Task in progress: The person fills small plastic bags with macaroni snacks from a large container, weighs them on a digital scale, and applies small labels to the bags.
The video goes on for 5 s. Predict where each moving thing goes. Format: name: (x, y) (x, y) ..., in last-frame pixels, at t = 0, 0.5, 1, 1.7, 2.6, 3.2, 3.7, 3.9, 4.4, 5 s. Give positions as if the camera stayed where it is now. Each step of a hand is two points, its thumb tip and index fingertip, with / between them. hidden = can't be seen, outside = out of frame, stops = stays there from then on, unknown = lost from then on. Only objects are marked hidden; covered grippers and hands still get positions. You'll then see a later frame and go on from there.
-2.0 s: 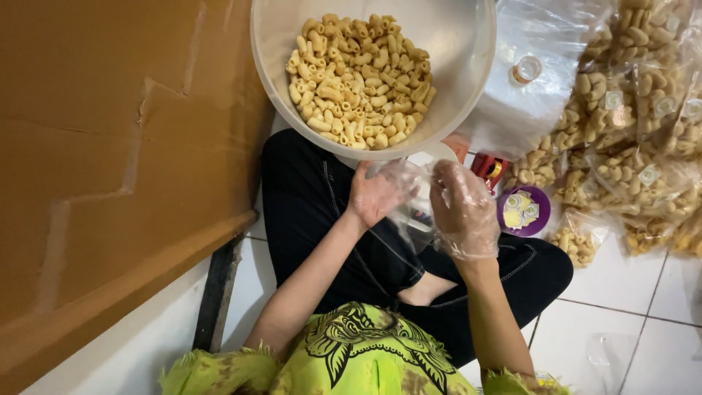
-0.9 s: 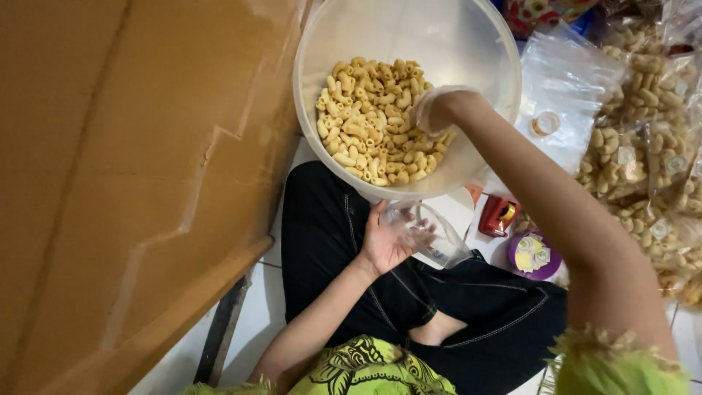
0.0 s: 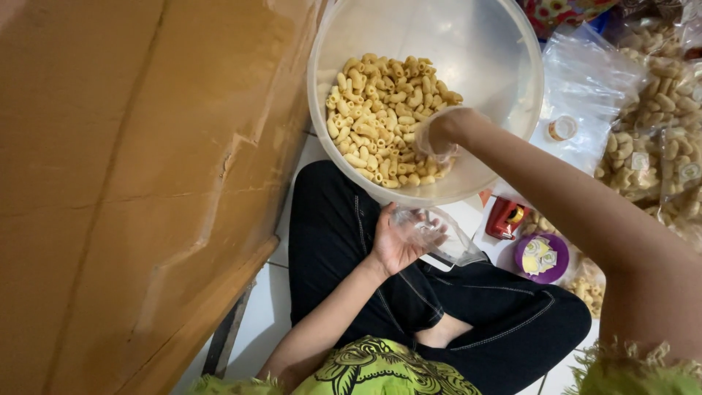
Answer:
handful of macaroni snacks: hidden hidden hidden hidden hidden hidden (467, 147) (467, 227) hidden hidden
left hand: (394, 200)/(423, 215) (392, 199)/(421, 217) (391, 199)/(426, 215) (398, 199)/(441, 198) (394, 200)/(427, 220) (392, 202)/(423, 220) (395, 200)/(428, 213) (396, 187)/(435, 199) (395, 192)/(435, 205) (393, 200)/(440, 210)
right hand: (452, 158)/(447, 151) (436, 180)/(428, 172) (459, 184)/(443, 186) (455, 256)/(431, 233) (420, 142)/(406, 118) (427, 124)/(419, 126) (526, 128)/(433, 159) (472, 248)/(434, 225) (457, 258)/(444, 220) (427, 105)/(416, 94)

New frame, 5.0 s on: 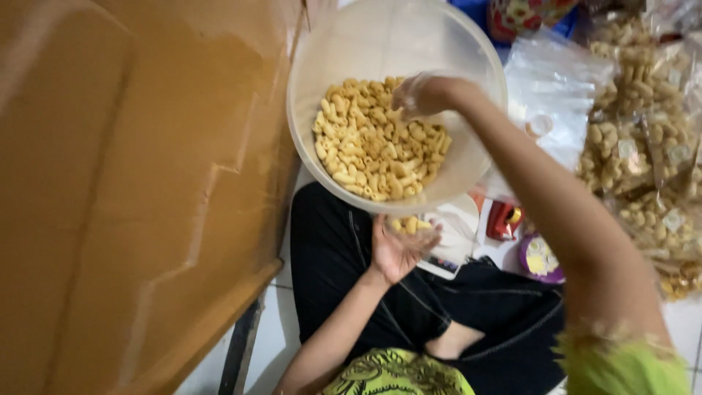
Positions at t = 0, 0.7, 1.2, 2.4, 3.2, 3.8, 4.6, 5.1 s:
left hand: (382, 213)/(430, 218) (378, 212)/(424, 209) (377, 207)/(427, 212) (385, 210)/(426, 202) stops
right hand: (402, 120)/(392, 111) (402, 131)/(389, 122) (398, 143)/(406, 134) (446, 248)/(423, 223) (394, 138)/(362, 129) (381, 160)/(375, 148) (458, 249)/(418, 230) (434, 249)/(431, 223)

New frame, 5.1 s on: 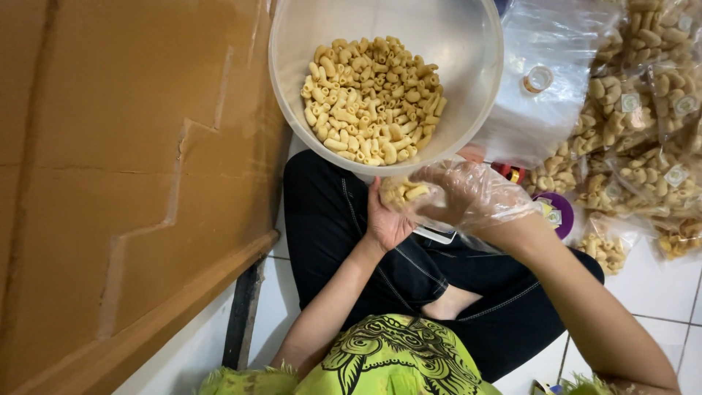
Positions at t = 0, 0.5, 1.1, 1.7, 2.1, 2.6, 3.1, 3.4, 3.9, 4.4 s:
handful of macaroni snacks: hidden hidden hidden hidden hidden (394, 90) (417, 122) (439, 196) hidden hidden
right hand: (422, 211)/(420, 186) (415, 170)/(421, 173) (461, 98)/(434, 150) (414, 103)/(400, 88) (425, 104)/(417, 102) (394, 107)/(384, 106) (423, 134)/(404, 142) (433, 208)/(406, 205) (431, 220)/(407, 206) (423, 231)/(409, 207)

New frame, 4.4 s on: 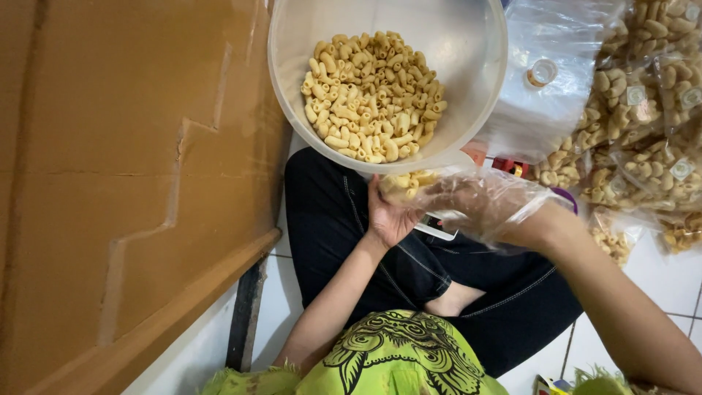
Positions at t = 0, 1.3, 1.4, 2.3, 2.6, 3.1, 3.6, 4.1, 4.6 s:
small clear plastic bag: (415, 192) (422, 199) (422, 199) (414, 195) (417, 196) (455, 219) (480, 225) (436, 218) (416, 209)
left hand: (374, 170)/(419, 167) (371, 173)/(418, 171) (371, 175)/(418, 171) (377, 172)/(423, 160) (374, 172)/(421, 175) (434, 221)/(436, 206) (450, 201)/(470, 203) (410, 160)/(446, 170) (383, 167)/(408, 171)
right hand: (430, 230)/(415, 206) (421, 122)/(419, 115) (424, 125)/(423, 118) (442, 227)/(414, 204) (446, 245)/(422, 202) (498, 231)/(488, 217) (528, 249)/(515, 227) (450, 287)/(429, 247) (414, 81)/(400, 71)

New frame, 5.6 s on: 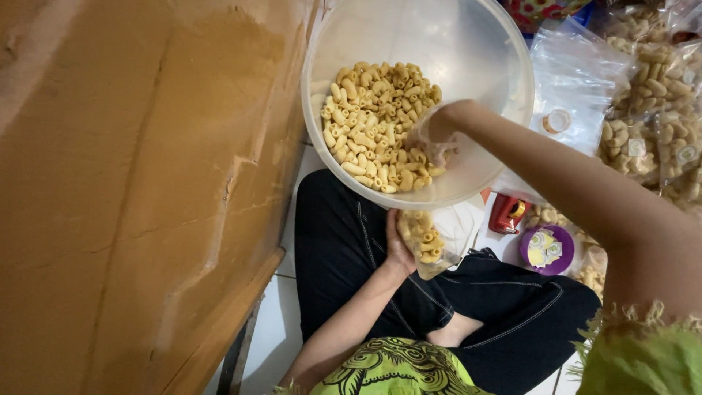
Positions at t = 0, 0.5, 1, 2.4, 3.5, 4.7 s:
small clear plastic bag: (430, 240) (428, 240) (430, 236) (467, 254) (503, 244) (468, 208)
left hand: (397, 187)/(427, 196) (395, 190)/(425, 195) (397, 204)/(433, 194) (428, 216)/(450, 210) (465, 241)/(480, 218) (406, 182)/(402, 185)
right hand: (445, 170)/(413, 157) (443, 171)/(454, 162) (452, 158)/(434, 165) (514, 286)/(490, 246) (544, 318)/(614, 257) (512, 212)/(506, 208)

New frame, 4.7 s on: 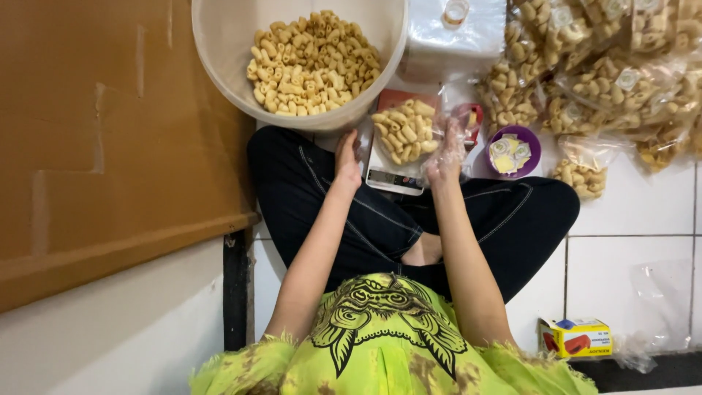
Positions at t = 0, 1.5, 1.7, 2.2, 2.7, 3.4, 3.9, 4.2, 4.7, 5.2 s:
small clear plastic bag: (411, 128) (438, 126) (429, 124) (411, 154) (397, 158) (398, 150) (403, 149) (402, 155) (409, 157) (409, 156)
left hand: (358, 126)/(356, 130) (361, 136)/(367, 133) (371, 146)/(406, 128) (382, 153)/(408, 133) (374, 156)/(400, 140) (372, 154)/(401, 132) (372, 145)/(399, 131) (369, 134)/(404, 132) (376, 137)/(408, 136) (375, 136)/(405, 133)
right hand: (452, 119)/(448, 117) (473, 130)/(481, 129) (477, 135)/(484, 127) (445, 142)/(434, 136) (407, 144)/(420, 144) (402, 124)/(417, 111) (421, 179)/(435, 152) (480, 204)/(480, 192) (491, 151)/(501, 136) (511, 173)/(515, 169)

